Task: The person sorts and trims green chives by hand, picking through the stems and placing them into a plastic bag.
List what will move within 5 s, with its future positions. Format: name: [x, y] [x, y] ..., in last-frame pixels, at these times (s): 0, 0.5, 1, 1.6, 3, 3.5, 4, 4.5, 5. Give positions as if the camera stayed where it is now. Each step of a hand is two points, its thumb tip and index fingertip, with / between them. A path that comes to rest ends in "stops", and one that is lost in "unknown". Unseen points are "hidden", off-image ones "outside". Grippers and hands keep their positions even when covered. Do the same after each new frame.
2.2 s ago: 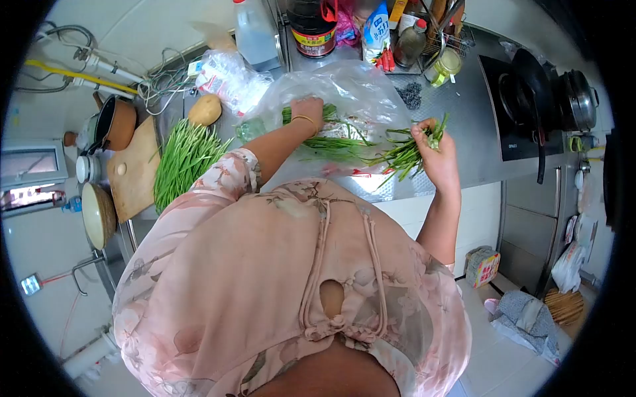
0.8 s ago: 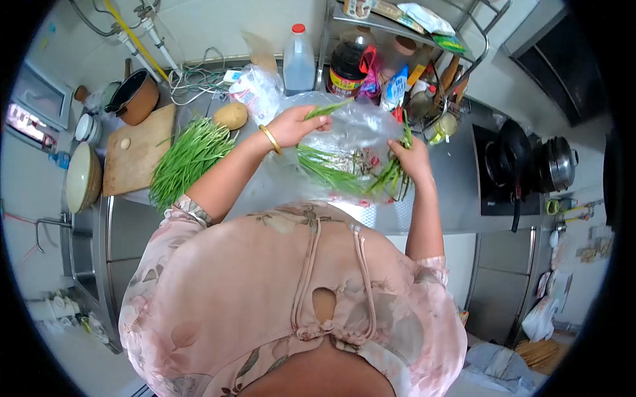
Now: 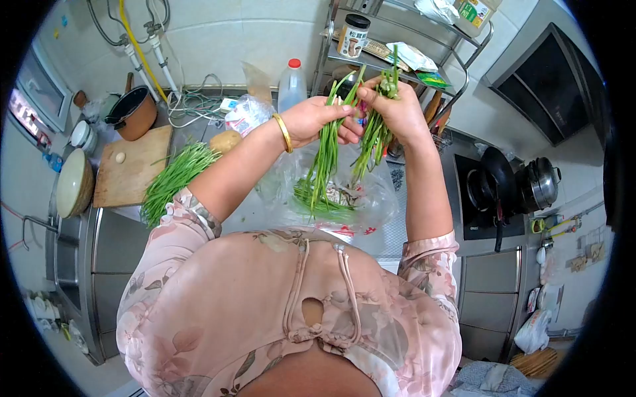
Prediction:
bunch of long green chives: [326, 144] [321, 148] [317, 145] [326, 152] [330, 156] [339, 151] [330, 153] [325, 134] [324, 121]
handful of wilted chive trimmings: [378, 124] [384, 119] [408, 127] [372, 132] [382, 126] [356, 161] [378, 122] [393, 139] [344, 171]
left hand: [350, 106]/[360, 117] [352, 111]/[360, 119] [342, 110]/[354, 121] [353, 122]/[360, 133] [356, 127]/[358, 142] [341, 106]/[351, 109] [351, 116]/[361, 128] [330, 96]/[338, 103] [319, 94]/[325, 97]
right hand: [360, 91]/[364, 90] [367, 92]/[370, 92] [401, 93]/[401, 89] [353, 111]/[354, 112] [365, 101]/[365, 96] [339, 133]/[340, 122] [364, 91]/[366, 91] [378, 119]/[379, 112] [328, 145]/[336, 133]

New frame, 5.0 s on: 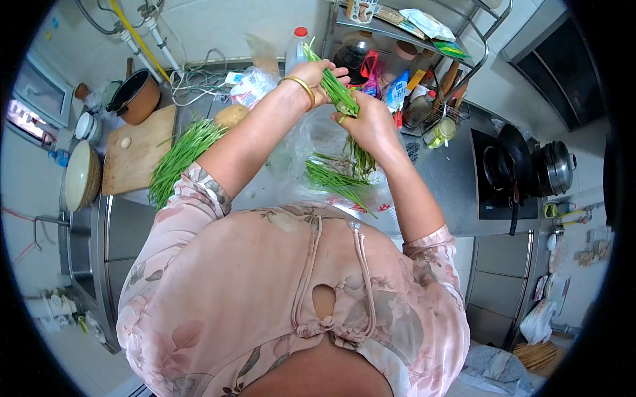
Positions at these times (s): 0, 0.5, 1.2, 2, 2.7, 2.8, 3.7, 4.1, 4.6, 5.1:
bunch of long green chives: [335, 91] [340, 104] [341, 108] [334, 109] [311, 131] [305, 131] [355, 142] [345, 132] [334, 97] [316, 92]
handful of wilted chive trimmings: [358, 146] [369, 136] [371, 136] [358, 130] [391, 118] [415, 126] [415, 193] [424, 131] [405, 123] [394, 117]
left hand: [328, 62]/[335, 65] [319, 63]/[326, 69] [323, 60]/[331, 70] [332, 66]/[335, 77] [344, 103]/[343, 105] [334, 100]/[334, 104] [369, 152]/[371, 152] [383, 119]/[378, 118] [357, 47]/[353, 54] [323, 29]/[329, 38]
right hand: [340, 117]/[348, 103] [353, 101]/[355, 102] [353, 105]/[349, 104] [343, 101]/[342, 103] [395, 69]/[391, 72] [422, 78]/[419, 82] [398, 179]/[399, 182] [408, 97]/[407, 101] [379, 100]/[383, 98] [370, 89]/[375, 84]

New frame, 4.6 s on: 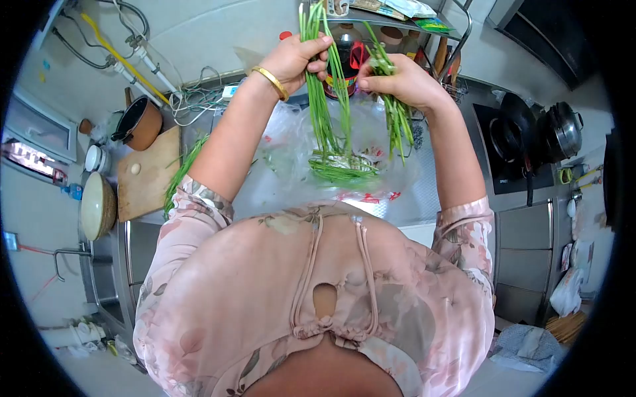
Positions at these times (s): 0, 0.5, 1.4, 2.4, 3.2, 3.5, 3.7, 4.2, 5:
bunch of long green chives: [318, 91] [302, 90] [306, 93] [312, 85] [314, 89] [311, 89] [304, 91] [312, 104] [306, 97]
handful of wilted chive trimmings: [393, 104] [381, 100] [392, 81] [355, 124] [359, 120] [352, 115] [352, 105] [348, 105] [359, 127]
left hand: [331, 38]/[329, 47] [296, 29]/[304, 36] [293, 37]/[301, 39] [292, 41]/[300, 43] [287, 44]/[298, 45] [288, 43]/[299, 43] [293, 47]/[302, 49] [315, 56]/[318, 61] [282, 48]/[290, 49]
right hand: [362, 86]/[366, 84] [351, 77]/[357, 71] [371, 58]/[377, 49] [329, 98]/[324, 82] [327, 96]/[327, 94] [322, 92]/[326, 91] [329, 80]/[331, 83] [335, 67]/[334, 72] [334, 108]/[328, 101]

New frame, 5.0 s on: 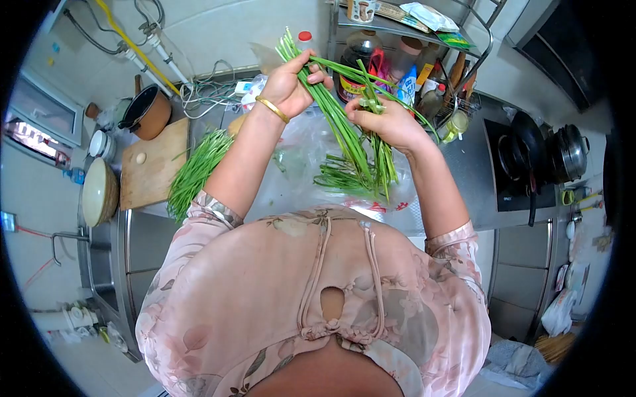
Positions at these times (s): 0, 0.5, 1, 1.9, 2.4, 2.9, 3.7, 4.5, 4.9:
bunch of long green chives: [328, 104] [325, 102] [323, 105] [324, 108] [327, 99] [329, 80] [325, 82] [324, 76] [322, 72]
handful of wilted chive trimmings: [379, 141] [368, 140] [365, 138] [360, 122] [406, 164] [378, 154] [363, 134] [354, 146] [354, 140]
left hand: [306, 52]/[315, 54] [309, 53]/[319, 56] [310, 58]/[320, 62] [317, 65]/[324, 71] [297, 45]/[301, 48] [297, 40]/[301, 40] [297, 38]/[299, 42] [286, 34]/[289, 34] [279, 33]/[281, 33]
right hand: [355, 120]/[350, 111] [343, 116]/[345, 107] [340, 105]/[338, 100] [351, 84]/[344, 89] [391, 149]/[383, 145] [351, 120]/[357, 107] [341, 102]/[342, 104] [333, 113]/[325, 117] [353, 101]/[348, 105]

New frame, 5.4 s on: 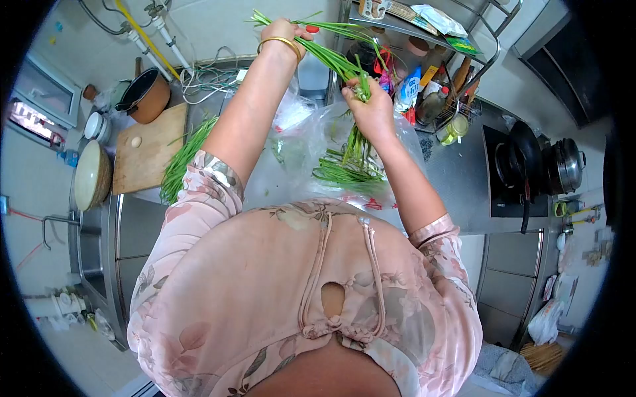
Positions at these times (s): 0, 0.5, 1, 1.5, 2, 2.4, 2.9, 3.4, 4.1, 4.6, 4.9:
bunch of long green chives: [327, 56] [330, 55] [325, 54] [320, 52] [324, 53] [319, 57] [324, 66] [333, 73] [331, 72] [327, 77] [324, 73]
handful of wilted chive trimmings: [358, 134] [359, 130] [359, 148] [364, 143] [350, 122] [372, 148] [372, 115] [376, 124] [397, 116] [429, 109] [395, 97]
left hand: [286, 22]/[287, 21] [290, 21]/[291, 22] [283, 18]/[285, 20] [274, 19]/[276, 22] [284, 19]/[285, 22] [281, 15]/[283, 19] [308, 11]/[311, 17] [318, 19]/[324, 25] [306, 18]/[316, 23] [310, 19]/[312, 25] [311, 17]/[310, 24]
right hand: [345, 92]/[353, 82] [345, 88]/[349, 82] [346, 111]/[342, 117] [361, 115]/[360, 119] [345, 87]/[354, 83] [359, 119]/[363, 108] [349, 81]/[350, 76] [363, 95]/[362, 95] [379, 85]/[384, 78] [411, 68]/[411, 63] [372, 62]/[376, 58]

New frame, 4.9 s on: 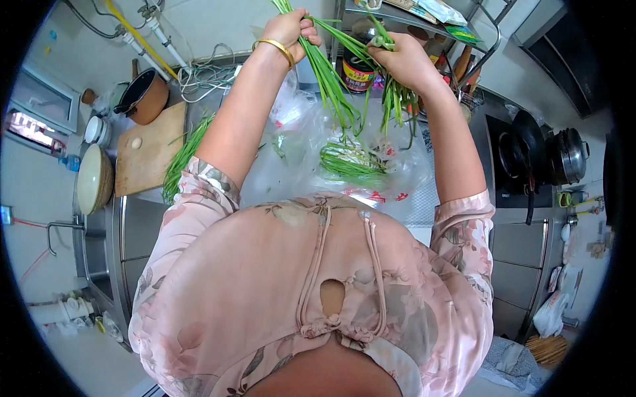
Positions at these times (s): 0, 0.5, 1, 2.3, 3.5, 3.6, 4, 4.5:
bunch of long green chives: [321, 66] [316, 50] [319, 47] [323, 41] [325, 42] [327, 42] [322, 41] [321, 39]
handful of wilted chive trimmings: [395, 87] [416, 146] [349, 91] [356, 71] [387, 122] [378, 113] [374, 109] [401, 129]
left hand: [305, 9]/[305, 16] [270, 8]/[273, 12] [273, 13]/[274, 15] [284, 26]/[286, 24] [283, 22]/[280, 19] [285, 21]/[283, 19] [277, 21]/[278, 20] [274, 20]/[274, 18]
right hand: [370, 52]/[374, 48] [389, 124]/[391, 113] [351, 92]/[357, 72] [354, 70]/[359, 60] [368, 88]/[376, 80] [359, 77]/[368, 70] [365, 73]/[365, 72] [381, 92]/[389, 84]

